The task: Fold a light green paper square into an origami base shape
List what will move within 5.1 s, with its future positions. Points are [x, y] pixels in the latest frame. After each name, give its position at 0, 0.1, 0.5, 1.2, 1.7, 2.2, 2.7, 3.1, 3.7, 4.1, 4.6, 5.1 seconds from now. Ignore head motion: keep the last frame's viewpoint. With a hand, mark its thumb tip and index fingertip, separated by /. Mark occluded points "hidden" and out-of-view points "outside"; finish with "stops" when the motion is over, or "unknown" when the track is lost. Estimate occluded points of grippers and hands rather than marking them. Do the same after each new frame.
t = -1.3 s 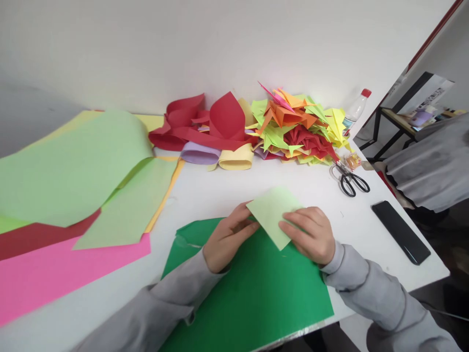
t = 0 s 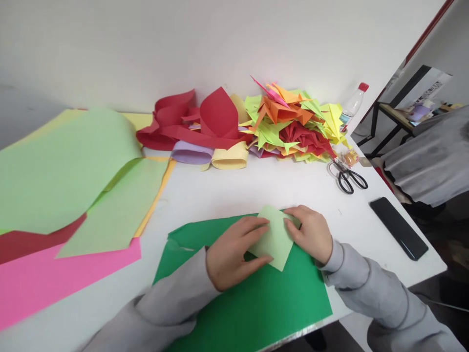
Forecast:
light green folded paper square: [274, 237] [275, 237] [272, 237] [267, 226] [269, 226] stops
left hand: [266, 250]/[273, 229] [268, 255]/[274, 232] [269, 273]/[272, 234] [258, 268]/[266, 238] [258, 268]/[273, 249] [264, 274]/[277, 254] [260, 276]/[277, 264] [262, 277]/[278, 271] [257, 278]/[277, 275] [254, 276]/[276, 277] [258, 271]/[279, 270] [258, 271]/[278, 269]
right hand: [287, 220]/[282, 214] [286, 222]/[283, 217] [281, 232]/[276, 228] [286, 235]/[280, 228] [283, 228]/[279, 219] [277, 214]/[279, 217] stops

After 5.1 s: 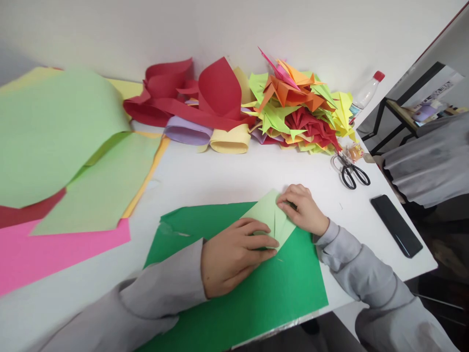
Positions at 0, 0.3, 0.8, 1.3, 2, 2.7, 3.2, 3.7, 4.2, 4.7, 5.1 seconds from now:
left hand: [257, 260]/[278, 260] [256, 260]/[278, 258] [255, 258]/[279, 258] [255, 256]/[279, 256] [262, 257]/[280, 256] [278, 241]/[282, 236] [279, 241]/[283, 235] [275, 240]/[281, 236] [275, 237]/[282, 234] [273, 239]/[282, 234] [278, 245]/[283, 241]
right hand: [278, 204]/[277, 206] [277, 205]/[277, 206] [277, 205]/[279, 205] [277, 205]/[279, 205] [277, 206]/[279, 204] [278, 203]/[279, 204] [278, 207]/[280, 202] [289, 205]/[288, 197] [289, 202]/[291, 197] [287, 207]/[288, 199] [286, 209]/[287, 200]

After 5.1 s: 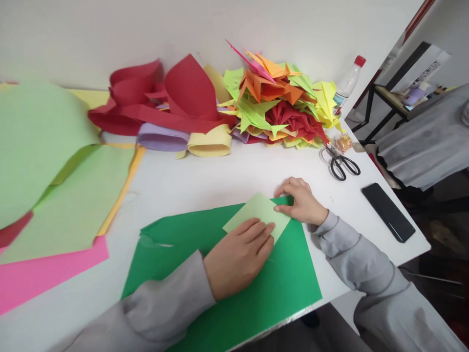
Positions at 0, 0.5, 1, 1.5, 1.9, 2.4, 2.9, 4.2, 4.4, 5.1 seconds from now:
left hand: [266, 246]/[273, 240] [269, 265]/[272, 258] [269, 272]/[270, 266] [269, 272]/[270, 267] [270, 273]/[270, 267] [270, 283]/[273, 270] [265, 256]/[273, 248] [261, 247]/[272, 237] [263, 248]/[273, 238] [267, 265]/[267, 264]
right hand: [275, 208]/[275, 198] [275, 208]/[275, 198] [272, 219]/[271, 196] [271, 226]/[266, 191] [274, 208]/[272, 186] [275, 206]/[272, 190] stops

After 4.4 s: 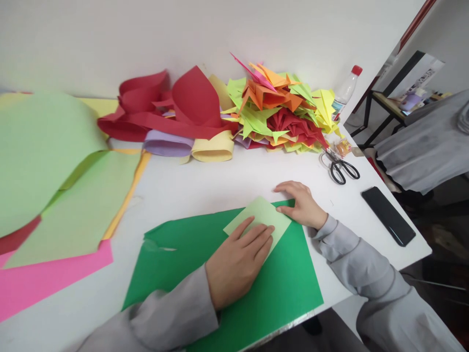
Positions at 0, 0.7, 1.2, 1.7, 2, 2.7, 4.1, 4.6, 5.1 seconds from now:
light green folded paper square: [259, 220] [258, 224] [258, 224] [259, 226] [267, 228] [256, 225] [262, 228] [256, 232] [255, 233]
left hand: [264, 252]/[274, 242] [268, 269]/[268, 268] [266, 267]/[268, 268] [268, 267]/[267, 272] [262, 261]/[266, 263] [237, 229]/[246, 219] [250, 230]/[250, 219] [244, 229]/[252, 218] [243, 228]/[252, 218]
right hand: [277, 209]/[273, 192] [277, 209]/[273, 193] [271, 232]/[270, 193] [280, 198]/[274, 190] [272, 212]/[263, 208] [267, 233]/[268, 226] [274, 218]/[269, 201] [273, 228]/[256, 218] [271, 231]/[260, 229]

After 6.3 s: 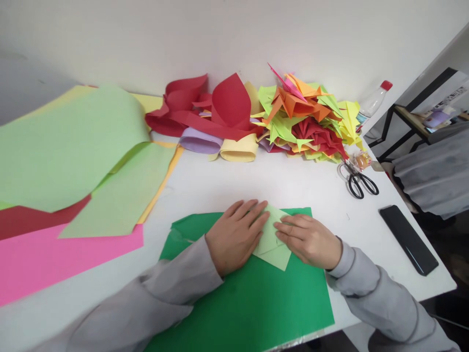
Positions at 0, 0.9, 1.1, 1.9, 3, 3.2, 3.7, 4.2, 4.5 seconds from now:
left hand: [260, 230]/[269, 215] [267, 238]/[276, 220] [267, 237]/[276, 219] [268, 238]/[272, 213] [273, 244]/[274, 214] [270, 244]/[274, 216] [261, 260]/[276, 226] [259, 262]/[277, 231] [258, 266]/[279, 236]
right hand: [285, 242]/[275, 236] [283, 247]/[275, 241] [283, 249]/[275, 241] [284, 249]/[275, 241] [284, 249]/[275, 241] [284, 249]/[276, 242] [283, 248]/[277, 242] [284, 253]/[282, 253] [285, 253]/[285, 256]

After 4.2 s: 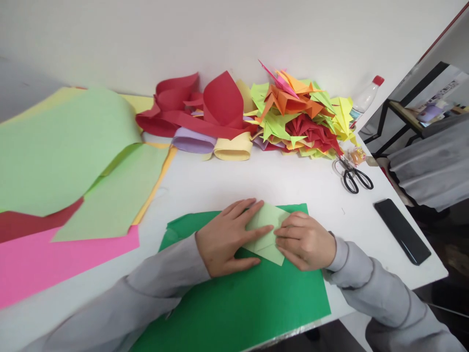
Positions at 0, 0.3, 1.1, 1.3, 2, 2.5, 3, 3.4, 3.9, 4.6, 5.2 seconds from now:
light green folded paper square: [266, 234] [266, 233] [265, 234] [265, 234] [270, 234] [268, 233] [267, 236] [267, 237] [270, 236] [267, 237] [270, 217]
left hand: [256, 259]/[273, 228] [255, 262]/[275, 233] [256, 261]/[271, 234] [256, 261]/[272, 234] [254, 259]/[274, 233] [255, 258]/[276, 233] [264, 255]/[269, 217] [266, 257]/[270, 214] [267, 225]/[267, 201] [267, 238]/[257, 215] [266, 217]/[253, 208]
right hand: [280, 249]/[278, 249] [281, 249]/[281, 252] [265, 237]/[263, 215] [264, 238]/[262, 215] [293, 265]/[284, 243] [281, 230]/[278, 224] [267, 225]/[266, 220] [271, 224]/[265, 215] [277, 235]/[273, 221] [274, 240]/[281, 215] [284, 226]/[279, 219]

